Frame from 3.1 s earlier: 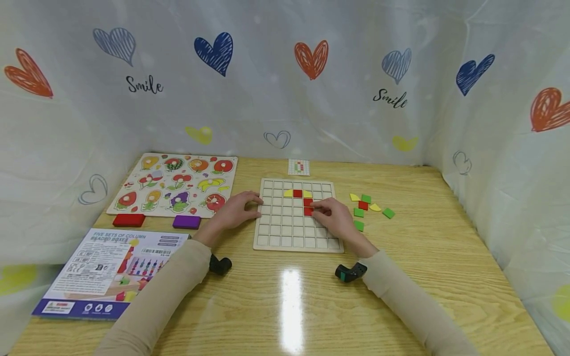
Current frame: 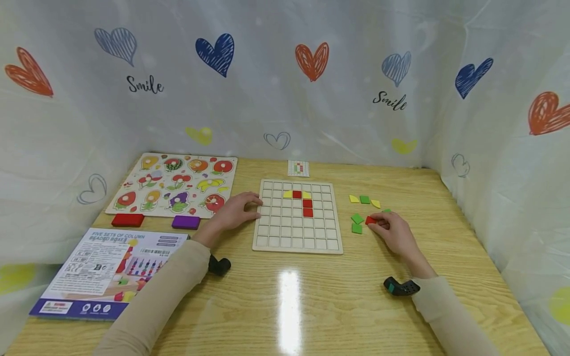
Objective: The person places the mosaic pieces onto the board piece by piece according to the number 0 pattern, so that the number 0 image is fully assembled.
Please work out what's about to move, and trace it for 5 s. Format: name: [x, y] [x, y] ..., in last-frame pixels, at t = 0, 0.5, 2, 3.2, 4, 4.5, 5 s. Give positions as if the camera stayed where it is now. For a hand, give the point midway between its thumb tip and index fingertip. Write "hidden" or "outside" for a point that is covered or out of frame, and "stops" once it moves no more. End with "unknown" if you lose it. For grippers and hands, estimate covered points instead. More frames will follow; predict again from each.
red square tile: [371, 221] [351, 217] [308, 221] stops
yellow quarter-circle tile: [376, 203] [376, 203] [376, 203] [376, 203] [376, 204] [375, 220] [372, 222]
right hand: [369, 221] [348, 217] [308, 223] [377, 212] [374, 205] [371, 221] [371, 222]

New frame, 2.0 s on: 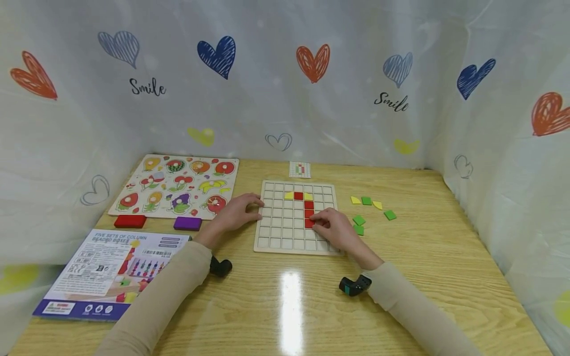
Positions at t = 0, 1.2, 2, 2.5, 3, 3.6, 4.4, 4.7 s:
yellow quarter-circle tile: [378, 205] [378, 205] [377, 205] [377, 222] [374, 224] [323, 232] [313, 234] [309, 235]
right hand: [309, 224] [379, 213] [376, 206] [372, 222] [373, 223] [321, 233] [311, 234] [309, 235]

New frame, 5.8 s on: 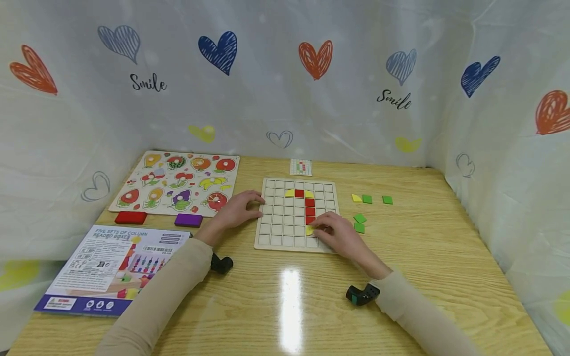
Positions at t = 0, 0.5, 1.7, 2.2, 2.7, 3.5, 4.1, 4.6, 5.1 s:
green square tile: [360, 227] [358, 227] [357, 228] [356, 229] [353, 226] [303, 229] stops
right hand: [311, 230] [358, 225] [358, 231] [357, 231] [353, 227] [303, 229] [297, 232] [300, 229] [335, 209]

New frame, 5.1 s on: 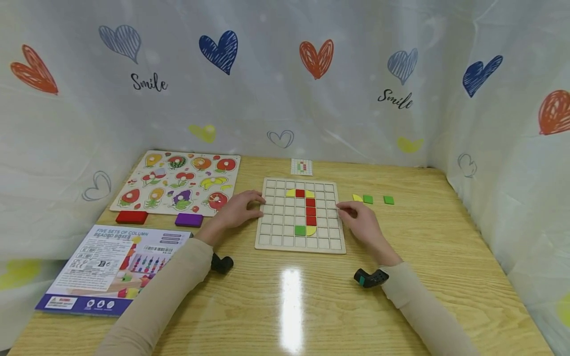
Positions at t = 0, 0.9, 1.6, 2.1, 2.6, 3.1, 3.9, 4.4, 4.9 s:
yellow quarter-circle tile: [357, 198] [356, 198] [348, 205] [348, 207] [348, 207] [346, 206] [298, 224] [290, 229] [289, 229]
right hand: [336, 209] [351, 201] [345, 206] [346, 207] [346, 207] [342, 208] [295, 225] [285, 231] [284, 230]

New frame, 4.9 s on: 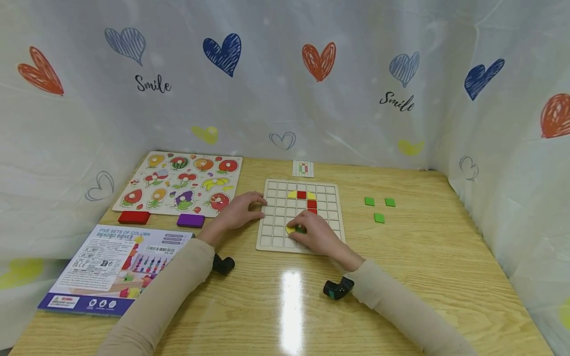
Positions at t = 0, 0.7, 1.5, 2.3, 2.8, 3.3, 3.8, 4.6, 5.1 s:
green square tile: [379, 218] [379, 218] [379, 218] [380, 217] [380, 217] [380, 218] [378, 217] [353, 212] [314, 208]
right hand: [286, 231] [286, 232] [337, 214] [378, 215] [376, 218] [376, 218] [377, 218] [352, 212] [313, 207]

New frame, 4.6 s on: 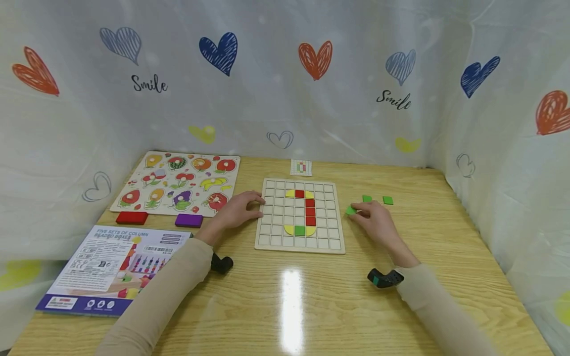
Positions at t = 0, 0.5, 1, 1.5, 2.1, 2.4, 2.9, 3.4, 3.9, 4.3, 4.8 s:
green square tile: [351, 211] [312, 207] [292, 201] stops
right hand: [350, 211] [310, 206] [290, 200] [287, 201] [291, 200] [306, 204] [342, 210] [384, 198] [383, 199] [384, 199] [379, 201]

